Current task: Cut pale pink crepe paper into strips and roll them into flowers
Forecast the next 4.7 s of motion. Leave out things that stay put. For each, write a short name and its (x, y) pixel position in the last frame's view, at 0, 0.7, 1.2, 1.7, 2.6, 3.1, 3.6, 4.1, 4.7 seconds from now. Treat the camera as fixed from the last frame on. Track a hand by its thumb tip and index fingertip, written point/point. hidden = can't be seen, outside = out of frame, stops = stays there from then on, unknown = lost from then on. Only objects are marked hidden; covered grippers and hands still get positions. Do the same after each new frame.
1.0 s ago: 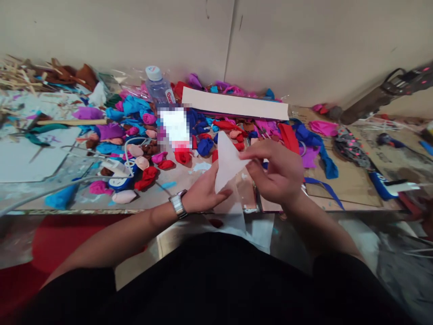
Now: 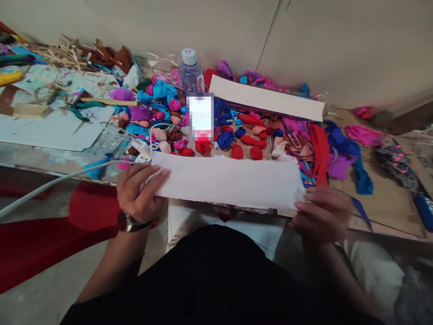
pale pink crepe paper strip: (227, 181) (195, 183) (185, 178) (180, 175) (198, 179) (195, 179) (189, 182) stops
left hand: (163, 181)/(167, 175) (124, 182)/(132, 172) (114, 179)/(111, 161) (118, 179)/(107, 156) (160, 176)/(148, 158) (186, 184)/(183, 170) (243, 204)/(247, 187) (246, 204)/(249, 189) (246, 204)/(252, 189)
right hand: (282, 207)/(275, 193) (257, 205)/(250, 202) (246, 209)/(241, 197) (243, 209)/(241, 192) (254, 202)/(257, 187) (252, 202)/(255, 188) (249, 205)/(248, 190) (252, 211)/(249, 197) (255, 204)/(254, 182)

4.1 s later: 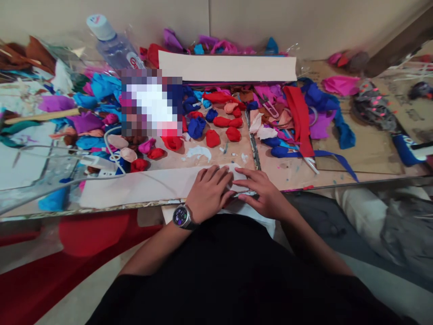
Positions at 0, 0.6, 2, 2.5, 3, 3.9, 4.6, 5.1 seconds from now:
pale pink crepe paper strip: (164, 184) (162, 185) (164, 185) (163, 186) (164, 185) (165, 187) (173, 187) (162, 189)
left hand: (232, 191)/(232, 174) (232, 191)/(235, 173) (234, 193)/(240, 177) (234, 194)/(240, 178) (233, 195)/(239, 179) (237, 194)/(234, 170) (236, 196)/(235, 175) (238, 195)/(234, 167)
right hand: (238, 196)/(233, 183) (240, 189)/(233, 167) (237, 192)/(233, 168) (237, 192)/(234, 168) (237, 193)/(234, 167) (235, 190)/(234, 163) (240, 188)/(239, 161) (239, 187)/(238, 162)

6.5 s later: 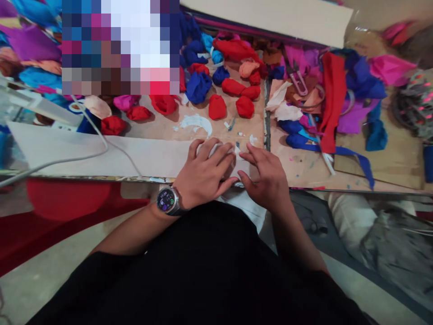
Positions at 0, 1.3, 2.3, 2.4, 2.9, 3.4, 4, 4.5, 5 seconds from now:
pale pink crepe paper strip: (132, 156) (142, 158) (139, 159) (140, 159) (143, 161) (144, 162) (142, 161) stops
left hand: (236, 179)/(238, 155) (236, 182)/(240, 156) (233, 183)/(240, 164) (232, 184)/(239, 164) (245, 203)/(241, 158) (243, 196)/(242, 157) (238, 197)/(244, 159) (236, 191)/(241, 153) (237, 193)/(244, 157)
right hand: (239, 173)/(247, 143) (237, 176)/(245, 144) (236, 176)/(247, 142) (236, 176)/(247, 142) (235, 178)/(246, 143) (249, 170)/(261, 143) (247, 174)/(250, 149) (246, 175)/(251, 147) (252, 170)/(272, 139)

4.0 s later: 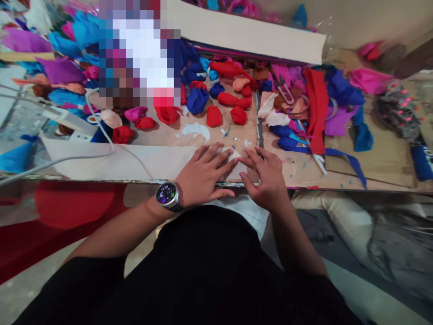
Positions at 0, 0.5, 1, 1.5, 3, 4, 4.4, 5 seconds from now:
right hand: (242, 173)/(244, 150) (242, 174)/(245, 149) (247, 170)/(262, 140) (242, 173)/(250, 143) (243, 168)/(252, 143) (241, 173)/(245, 150) (246, 169)/(248, 154) (248, 163)/(250, 154)

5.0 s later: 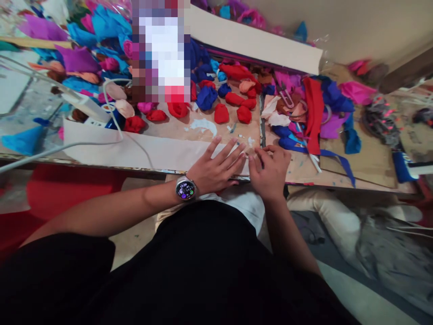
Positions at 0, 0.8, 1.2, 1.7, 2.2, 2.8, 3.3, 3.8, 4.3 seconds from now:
pale pink crepe paper strip: (158, 153) (156, 154) (157, 153) (155, 154) (154, 151) (150, 151) (152, 149) (150, 142) (149, 140)
left hand: (238, 182)/(248, 158) (238, 181)/(240, 155) (238, 181)/(240, 155) (237, 181)/(239, 155) (237, 181)/(239, 153) (237, 180)/(239, 154) (242, 173)/(243, 163) (240, 162)/(236, 164) (234, 162)/(236, 155)
right hand: (252, 158)/(254, 150) (247, 158)/(248, 156) (242, 156)/(243, 152) (242, 157)/(243, 153) (242, 161)/(239, 153) (241, 161)/(239, 154) (243, 165)/(242, 162) (243, 163)/(241, 160) (243, 160)/(239, 156)

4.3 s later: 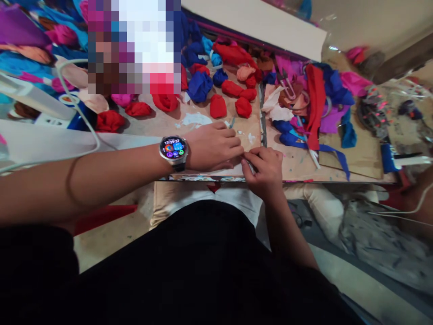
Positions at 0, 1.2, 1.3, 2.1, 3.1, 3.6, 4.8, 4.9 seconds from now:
pale pink crepe paper strip: (132, 142) (124, 142) (124, 141) (126, 141) (124, 141) (124, 141) (104, 132) (119, 127)
left hand: (236, 164)/(237, 156) (229, 167)/(240, 144) (229, 167)/(239, 144) (232, 172)/(242, 154) (231, 165)/(236, 148) (235, 164)/(243, 144) (235, 105)/(233, 109) (236, 108)/(233, 112)
right hand: (244, 161)/(240, 155) (246, 173)/(242, 163) (245, 174)/(242, 163) (250, 170)/(250, 172) (258, 163)/(255, 165) (247, 163)/(250, 165) (244, 115)/(240, 105) (244, 116)/(239, 108)

